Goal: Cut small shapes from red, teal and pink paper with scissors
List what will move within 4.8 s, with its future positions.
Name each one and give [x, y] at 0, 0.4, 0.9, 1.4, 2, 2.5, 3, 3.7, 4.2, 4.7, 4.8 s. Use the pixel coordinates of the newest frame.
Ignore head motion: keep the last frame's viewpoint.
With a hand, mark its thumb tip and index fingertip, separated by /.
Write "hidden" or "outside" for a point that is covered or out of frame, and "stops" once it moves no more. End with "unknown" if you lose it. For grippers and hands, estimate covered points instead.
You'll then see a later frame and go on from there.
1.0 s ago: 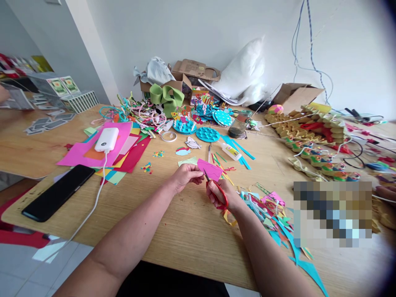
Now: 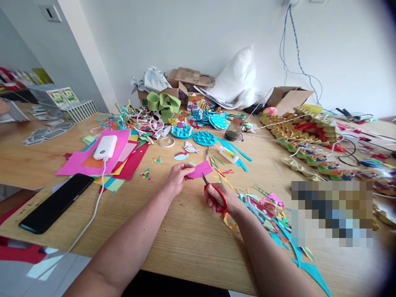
left hand: [197, 169]/[193, 168] [204, 178]/[200, 176] [204, 177]/[202, 176] [202, 175]/[201, 173] [201, 174]/[201, 173] [202, 174]/[200, 175] [204, 176]/[202, 177] [206, 179]/[206, 179] stops

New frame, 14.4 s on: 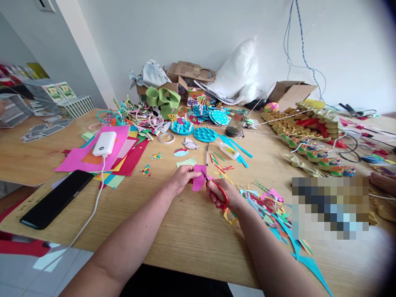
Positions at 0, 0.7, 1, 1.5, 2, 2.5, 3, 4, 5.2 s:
left hand: [204, 174]/[203, 174] [203, 173]/[203, 174] [203, 174]/[201, 175] [203, 174]/[203, 174] [203, 173]/[202, 173] [199, 169]/[197, 169] [198, 167]/[197, 167] [204, 173]/[202, 174] [205, 176]/[205, 177]

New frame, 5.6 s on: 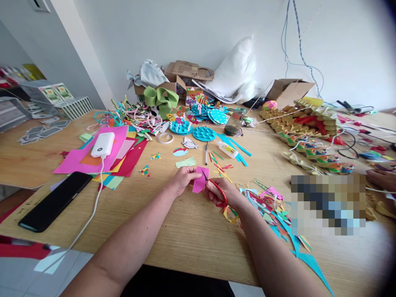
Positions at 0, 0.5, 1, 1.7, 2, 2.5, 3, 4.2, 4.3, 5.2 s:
small pink paper piece: [200, 179] [201, 179] [200, 180] [201, 180] [202, 180] [201, 180] [203, 179] [203, 181] [203, 181] [200, 170]
left hand: [204, 175]/[204, 176] [205, 175]/[204, 176] [205, 175]/[203, 177] [205, 174]/[203, 176] [204, 174]/[203, 175] [203, 173]/[199, 173] [202, 174]/[198, 173] [202, 173]/[198, 171] [202, 172]/[199, 171] [194, 168]/[193, 166]
right hand: [202, 183]/[209, 194] [202, 184]/[210, 194] [202, 186]/[209, 195] [206, 179]/[207, 194] [207, 178]/[207, 194] [207, 181]/[207, 196] [209, 180]/[210, 196] [206, 181]/[211, 195] [206, 180]/[210, 195] [205, 185]/[208, 196]

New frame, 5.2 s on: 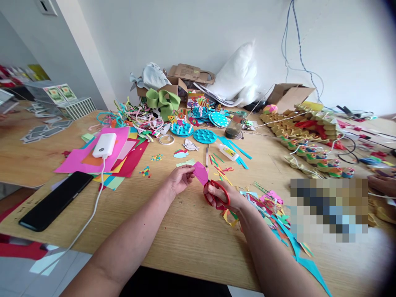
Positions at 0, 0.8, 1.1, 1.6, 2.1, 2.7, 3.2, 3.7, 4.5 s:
small pink paper piece: [200, 172] [207, 178] [209, 177] [209, 180] [208, 180] [208, 180] [207, 183] stops
left hand: [195, 169]/[193, 167] [202, 174]/[197, 173] [204, 176]/[202, 176] [205, 177]/[203, 178] [204, 177]/[201, 178] [204, 177]/[202, 178] [205, 180]/[201, 181] stops
right hand: [205, 187]/[209, 198] [201, 199]/[207, 197] [202, 193]/[210, 199] [202, 197]/[211, 203] [201, 196]/[211, 202] [201, 194]/[212, 200] [201, 199]/[212, 203] [206, 203]/[212, 203] [204, 201]/[206, 201]

